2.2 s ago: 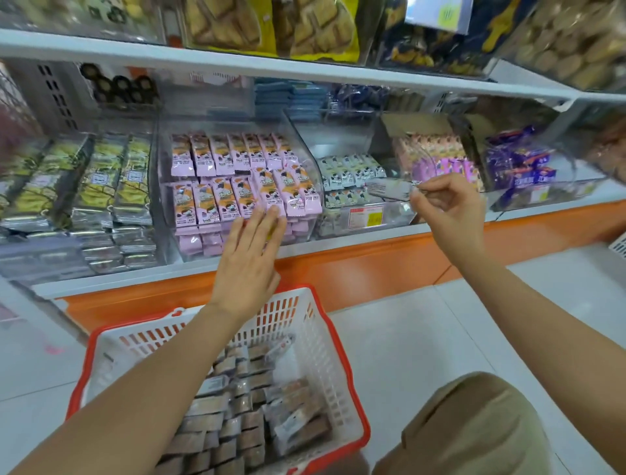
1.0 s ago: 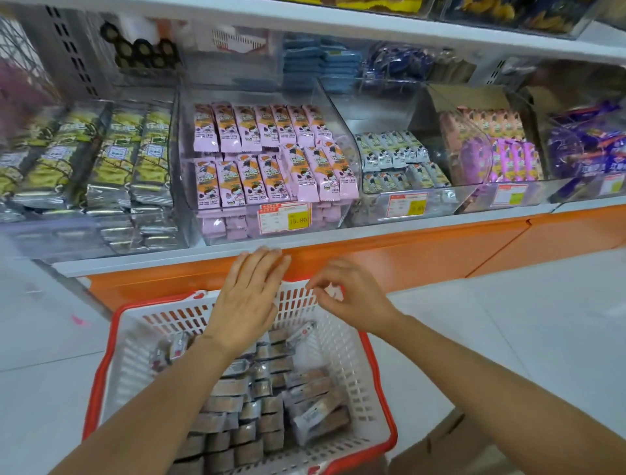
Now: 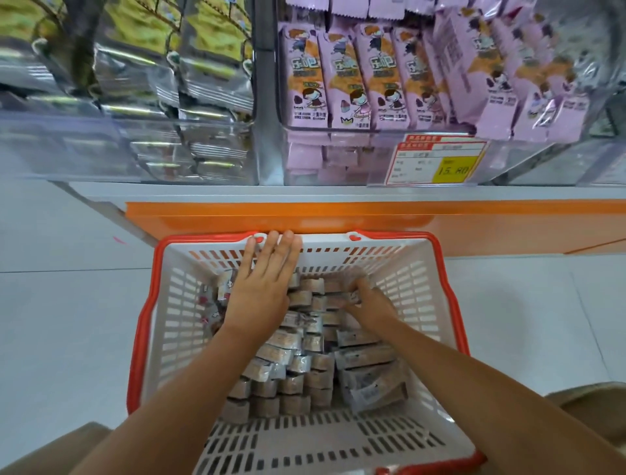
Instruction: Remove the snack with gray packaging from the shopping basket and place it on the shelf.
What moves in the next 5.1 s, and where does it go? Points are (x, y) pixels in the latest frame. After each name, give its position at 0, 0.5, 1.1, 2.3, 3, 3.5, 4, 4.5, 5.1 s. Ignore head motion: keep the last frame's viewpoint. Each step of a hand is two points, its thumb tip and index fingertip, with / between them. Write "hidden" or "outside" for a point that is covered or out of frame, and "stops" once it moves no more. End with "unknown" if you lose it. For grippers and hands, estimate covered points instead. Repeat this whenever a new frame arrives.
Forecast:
gray snack packet: (352, 292) (386, 286) (542, 257) hidden outside stops
gray snack packet: (377, 388) (377, 388) (377, 388) (377, 388) (369, 390) (386, 347) outside outside outside
left hand: (273, 292)/(291, 240) (335, 286)/(344, 238) (544, 274)/(557, 205) (414, 224)/(487, 139) (301, 289)/(298, 233) (300, 283)/(305, 232) (418, 227)/(493, 142) (414, 210)/(490, 114) (412, 212)/(489, 117)
right hand: (342, 299)/(351, 289) (401, 300)/(404, 280) (618, 305)/(613, 270) outside (370, 401)/(353, 374) (389, 357)/(373, 334) outside outside outside

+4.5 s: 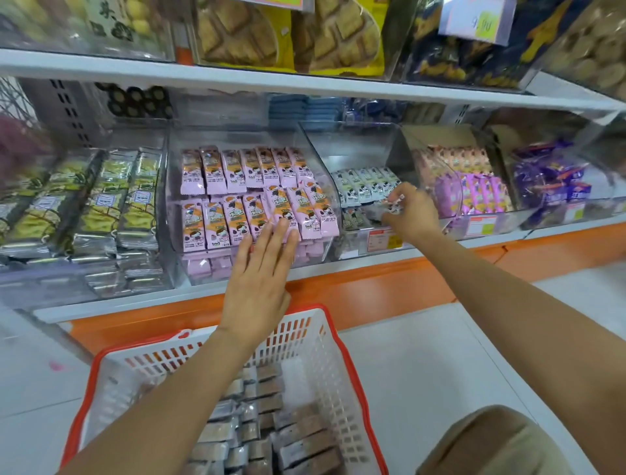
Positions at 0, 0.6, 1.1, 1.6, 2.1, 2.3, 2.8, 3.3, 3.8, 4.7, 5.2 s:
gray snack packet: hidden hidden (291, 431) (289, 443) (302, 389) (342, 320) (374, 212) (360, 219) stops
gray snack packet: hidden hidden hidden hidden hidden hidden hidden (300, 429) (282, 428) (311, 331) (371, 209)
left hand: (275, 284)/(287, 229) (272, 285)/(286, 231) (228, 373)/(235, 324) (220, 373)/(216, 326) (227, 360)/(236, 325) (258, 326)/(265, 288) (270, 290)/(283, 234) (266, 298)/(281, 244) (233, 360)/(231, 312) (264, 329)/(274, 294) (271, 295)/(281, 238)
right hand: (381, 213)/(389, 204) (376, 216)/(371, 209) (279, 407)/(275, 393) (298, 462)/(284, 448) (303, 391)/(290, 375) (358, 316)/(349, 301) (377, 214)/(379, 201) (359, 214)/(354, 210) (278, 417)/(267, 405) (318, 333)/(312, 320) (378, 215)/(381, 201)

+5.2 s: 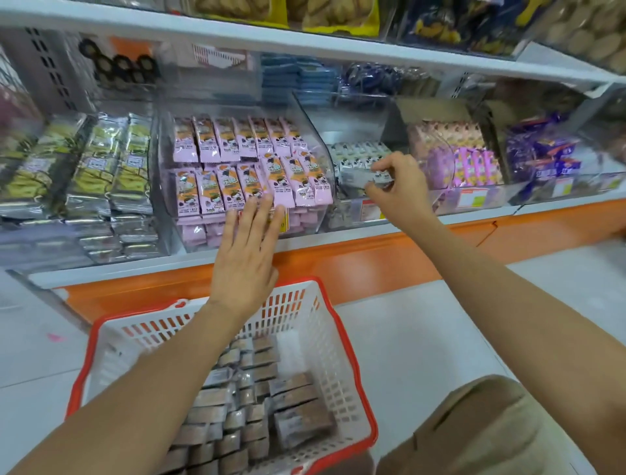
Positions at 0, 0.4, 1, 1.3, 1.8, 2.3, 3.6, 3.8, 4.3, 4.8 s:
gray snack packet: (365, 177) (349, 186) (358, 185) stops
gray snack packet: (302, 418) (302, 418) (302, 418) (283, 413) (287, 376) (374, 192) (346, 185) stops
gray snack packet: hidden hidden hidden hidden hidden hidden hidden hidden (286, 390) (286, 416)
left hand: (265, 262)/(275, 204) (260, 259)/(275, 204) (228, 335)/(229, 285) (216, 344)/(218, 297) (224, 332)/(221, 290) (242, 263)/(250, 208) (243, 263)/(253, 205) (242, 263)/(253, 205) (218, 327)/(224, 281) (206, 342)/(209, 297)
right hand: (371, 183)/(375, 169) (347, 187)/(344, 193) (273, 322)/(268, 317) (283, 430)/(270, 403) (284, 383)/(271, 364) (392, 191)/(401, 182) (344, 187)/(353, 204) (343, 185)/(341, 201) (274, 324)/(270, 322) (279, 421)/(273, 416)

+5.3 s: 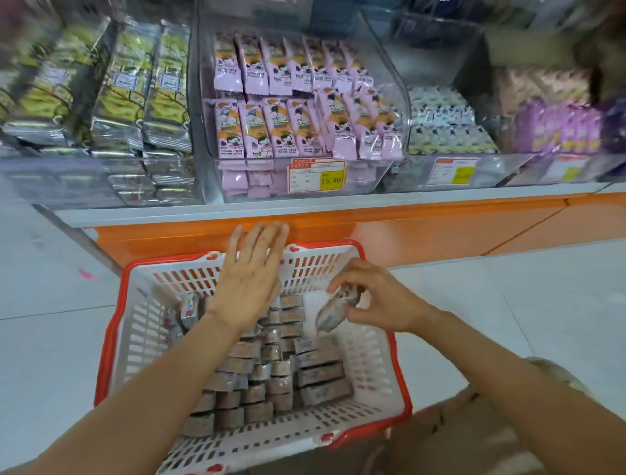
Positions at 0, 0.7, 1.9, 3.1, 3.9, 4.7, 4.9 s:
gray snack packet: (335, 309) (496, 99) (464, 87) stops
gray snack packet: hidden hidden (341, 361) (307, 324) (418, 231) (453, 92) (450, 92)
left hand: (272, 273)/(276, 225) (332, 197)/(357, 138) (283, 289)/(301, 232) (249, 298)/(253, 253) (373, 225)/(379, 193) (329, 195)/(344, 136) (324, 197)/(343, 138)
right hand: (342, 311)/(329, 294) (498, 102)/(515, 96) (371, 229)/(370, 228) (303, 328)/(301, 309) (428, 246)/(428, 222) (456, 100)/(464, 86) (447, 111)/(459, 92)

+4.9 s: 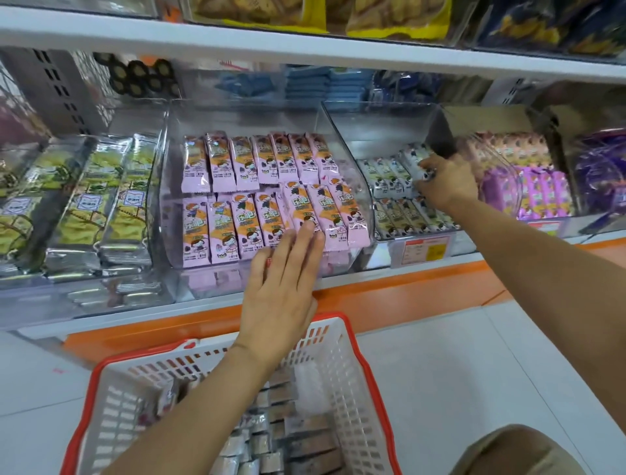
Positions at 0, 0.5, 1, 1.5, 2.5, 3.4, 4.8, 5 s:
gray snack packet: (307, 424) (307, 424) (307, 424) (301, 442) (459, 206) (407, 172) stops
gray snack packet: (311, 449) (311, 449) (311, 449) (311, 449) (311, 449) (311, 449) (304, 451) (306, 415)
left hand: (297, 284)/(308, 230) (295, 346)/(311, 293) (234, 383)/(231, 337) (233, 394)/(231, 337) (320, 288)/(311, 238) (319, 285)/(313, 238) (225, 388)/(225, 336) (237, 381)/(240, 330)
right hand: (415, 182)/(424, 165) (375, 263)/(368, 258) (290, 415)/(285, 394) (310, 435)/(289, 402) (473, 226)/(505, 217) (409, 186)/(418, 170) (305, 472)/(288, 451) (306, 429)/(292, 406)

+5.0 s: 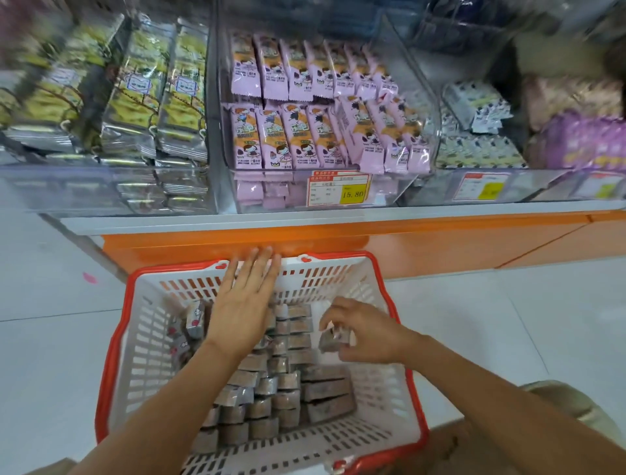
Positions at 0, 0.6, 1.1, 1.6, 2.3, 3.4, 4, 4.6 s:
gray snack packet: (333, 339) (555, 109) (451, 101) (458, 107) (458, 107) (458, 107) (458, 107) hidden
gray snack packet: hidden hidden hidden hidden (285, 318) (343, 292) (429, 231) (455, 96)
left hand: (267, 302)/(273, 254) (342, 229)/(371, 161) (349, 215)/(374, 159) (338, 237)/(372, 174) (226, 318)/(234, 265) (338, 289)/(344, 284) (401, 230)/(400, 225) (334, 215)/(357, 149)
right hand: (334, 349)/(321, 329) (567, 117)/(590, 107) (446, 110)/(459, 96) (470, 110)/(469, 96) (286, 336)/(284, 318) (354, 258)/(350, 252) (440, 262)/(450, 219) (449, 117)/(460, 101)

